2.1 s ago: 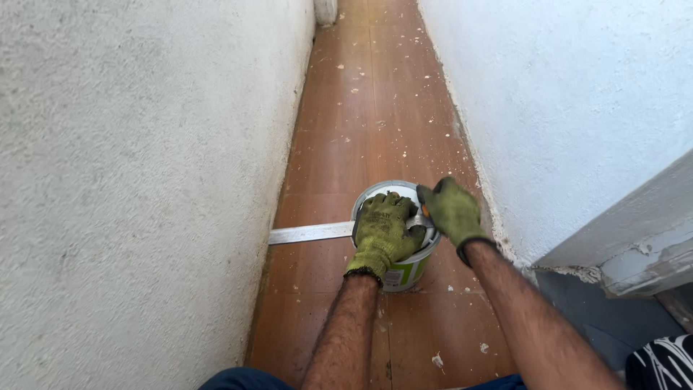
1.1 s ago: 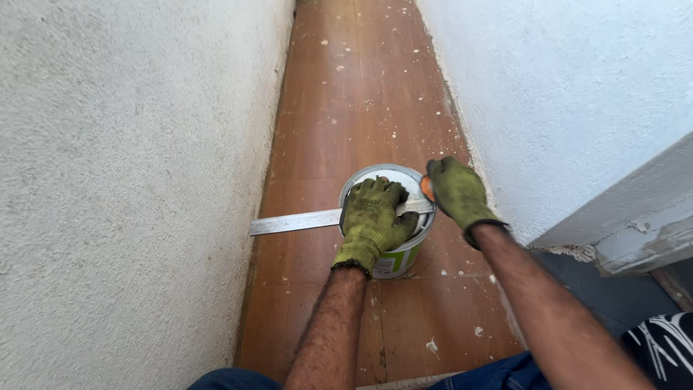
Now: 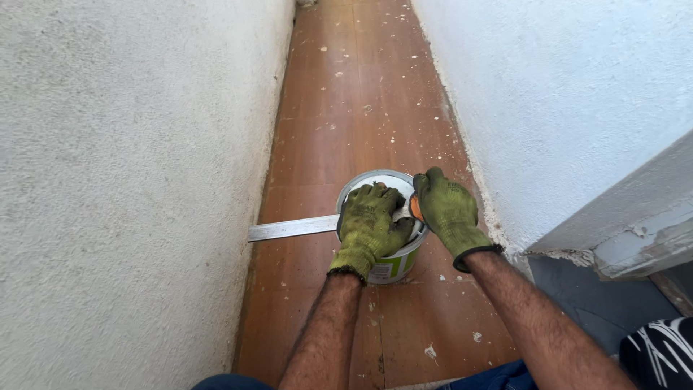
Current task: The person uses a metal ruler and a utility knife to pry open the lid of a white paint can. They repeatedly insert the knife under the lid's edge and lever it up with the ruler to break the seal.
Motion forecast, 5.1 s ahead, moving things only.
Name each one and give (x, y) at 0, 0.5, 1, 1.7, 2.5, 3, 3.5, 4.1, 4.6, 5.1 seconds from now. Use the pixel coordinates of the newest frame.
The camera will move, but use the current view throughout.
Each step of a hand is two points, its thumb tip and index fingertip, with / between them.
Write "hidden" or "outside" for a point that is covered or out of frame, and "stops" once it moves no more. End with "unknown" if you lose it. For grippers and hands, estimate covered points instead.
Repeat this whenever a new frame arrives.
small orange hand tool: (417, 206) (412, 207) (410, 207) (411, 205) (401, 205) hidden hidden (446, 193) (426, 205) (404, 218)
left hand: (405, 223)/(399, 206) (403, 225)/(393, 205) (402, 224)/(394, 207) (399, 228)/(398, 210) (396, 226)/(388, 205) (394, 232)/(389, 209) (391, 231)/(384, 205) (392, 225)/(386, 206) stops
right hand: (419, 180)/(429, 185) (413, 180)/(426, 184) (410, 180)/(424, 186) (409, 180)/(422, 183) (391, 183)/(405, 183) (386, 190)/(398, 182) (386, 179)/(402, 188) (451, 156)/(441, 185) (388, 201)/(394, 192) (405, 223)/(402, 201)

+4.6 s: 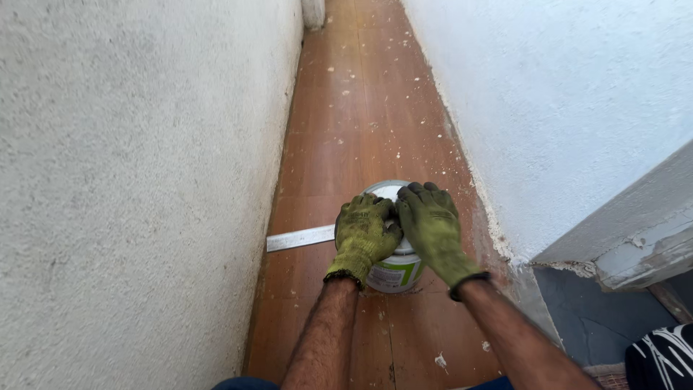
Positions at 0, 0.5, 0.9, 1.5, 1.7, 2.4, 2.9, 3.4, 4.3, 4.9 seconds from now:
flat metal ruler strip: (349, 231) (348, 229) (350, 230) (358, 226) (356, 225) (357, 222) (364, 224) (399, 219) (407, 215) (418, 213)
small orange hand tool: (433, 209) (413, 222) (420, 217) (418, 222) (425, 218) (399, 226) (395, 227) (410, 230) (395, 217) (337, 228)
left hand: (400, 226)/(391, 210) (400, 224)/(395, 208) (398, 230)/(393, 211) (354, 224)/(331, 190) (303, 215)/(277, 208) (303, 219)/(292, 218) (311, 218)/(309, 227) (352, 217)/(343, 209) (299, 205)/(333, 197) (293, 209)/(333, 197)
right hand: (398, 205)/(403, 196) (414, 226)/(411, 205) (414, 231)/(411, 212) (415, 231)/(419, 207) (417, 228)/(422, 207) (398, 233)/(400, 210) (390, 235)/(396, 211) (413, 234)/(412, 211) (383, 223)/(385, 209) (343, 249)/(333, 224)

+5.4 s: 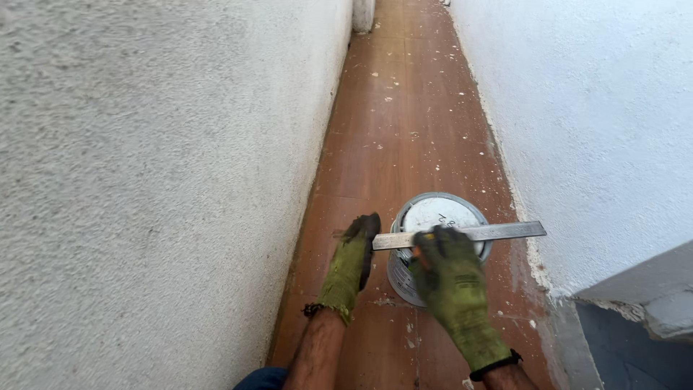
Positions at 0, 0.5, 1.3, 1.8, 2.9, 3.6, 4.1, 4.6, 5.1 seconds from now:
small orange hand tool: (419, 253) (475, 243) (451, 241) (466, 227) (451, 242) (448, 238) (453, 236) (451, 240) (432, 237)
left hand: (371, 219)/(372, 242) (397, 253)/(391, 236) (405, 252)/(393, 244) (398, 244)/(395, 252) (411, 259)/(382, 226) (414, 260)/(384, 225) (411, 261)/(385, 227) (396, 258)/(388, 261) (395, 254)/(392, 254)
right hand: (422, 258)/(421, 235) (460, 242)/(460, 229) (451, 249)/(451, 223) (448, 239)/(458, 217) (442, 252)/(446, 228) (443, 244)/(445, 223) (445, 245)/(443, 222) (441, 252)/(438, 230) (430, 243)/(430, 221)

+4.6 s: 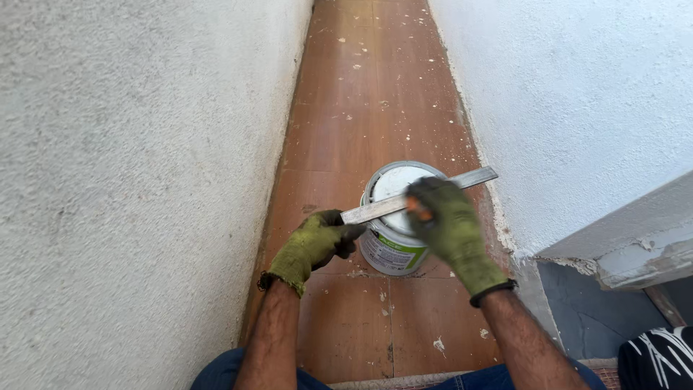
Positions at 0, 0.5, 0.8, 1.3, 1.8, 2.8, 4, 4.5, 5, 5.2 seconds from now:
flat metal ruler strip: (417, 197) (420, 196) (425, 195) (426, 199) (433, 198) (437, 199) (434, 197) (440, 195) stops
small orange hand tool: (418, 207) (399, 204) (373, 222) (369, 229) (392, 224) (393, 223) (380, 240) (391, 227) stops
left hand: (363, 227)/(356, 231) (361, 223)/(359, 224) (360, 220)/(357, 228) (362, 224)/(360, 222) (368, 227)/(366, 219) (372, 234)/(366, 229) (374, 236)/(371, 229) (372, 231)/(369, 230) (374, 230)/(372, 224) (372, 231)/(373, 225)
right hand: (408, 219)/(405, 198) (397, 211)/(396, 188) (377, 222)/(368, 198) (374, 233)/(360, 207) (400, 233)/(383, 204) (381, 230)/(375, 208) (371, 234)/(373, 214) (377, 228)/(376, 208) stops

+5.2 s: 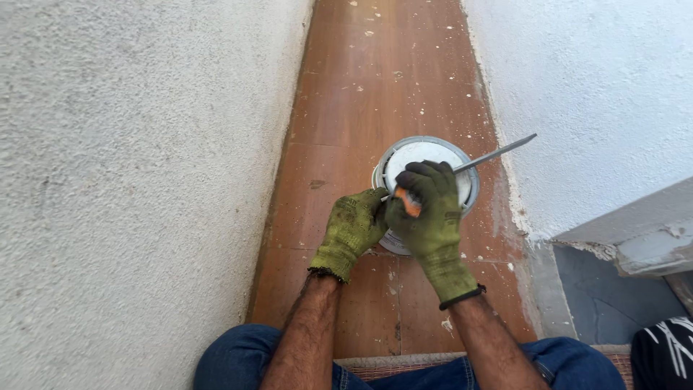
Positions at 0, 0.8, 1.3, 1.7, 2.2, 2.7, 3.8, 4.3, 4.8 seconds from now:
small orange hand tool: (407, 202) (404, 202) (401, 201) (406, 201) (403, 201) (392, 217) (399, 211) (416, 207) (428, 196)
right hand: (394, 201)/(396, 179) (391, 206)/(391, 185) (390, 204)/(388, 182) (390, 207)/(392, 186) (396, 202)/(395, 177) (389, 212)/(384, 194) (401, 202)/(399, 185) (417, 205)/(414, 185) (419, 195)/(414, 181)

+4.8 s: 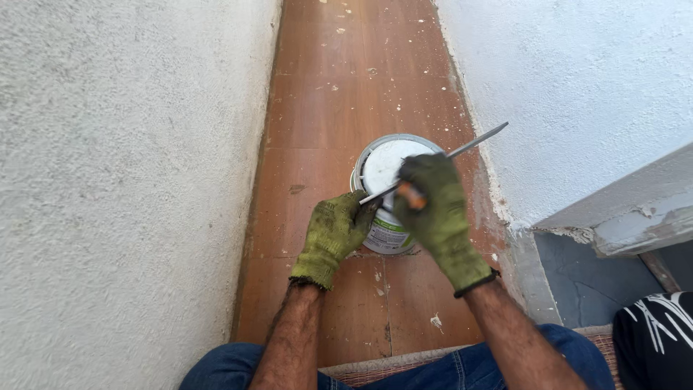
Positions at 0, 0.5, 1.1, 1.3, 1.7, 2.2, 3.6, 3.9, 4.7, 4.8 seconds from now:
small orange hand tool: (410, 195) (408, 192) (398, 193) (381, 204) (380, 203) (395, 203) (401, 184) (401, 186) (403, 187) (393, 194)
left hand: (374, 204)/(371, 200) (372, 202)/(367, 195) (372, 195)/(372, 183) (364, 192)/(366, 183) (360, 193)/(365, 181) (364, 191)/(367, 178) (366, 190)/(366, 180) (365, 192)/(366, 183) (376, 187)/(375, 176) (374, 187)/(377, 177)
right hand: (402, 194)/(395, 181) (403, 186)/(400, 166) (393, 199)/(390, 175) (389, 196)/(388, 175) (382, 200)/(380, 181) (396, 198)/(392, 175) (395, 187)/(390, 166) (386, 187)/(391, 166) (396, 195)/(402, 162) (394, 198)/(392, 167)

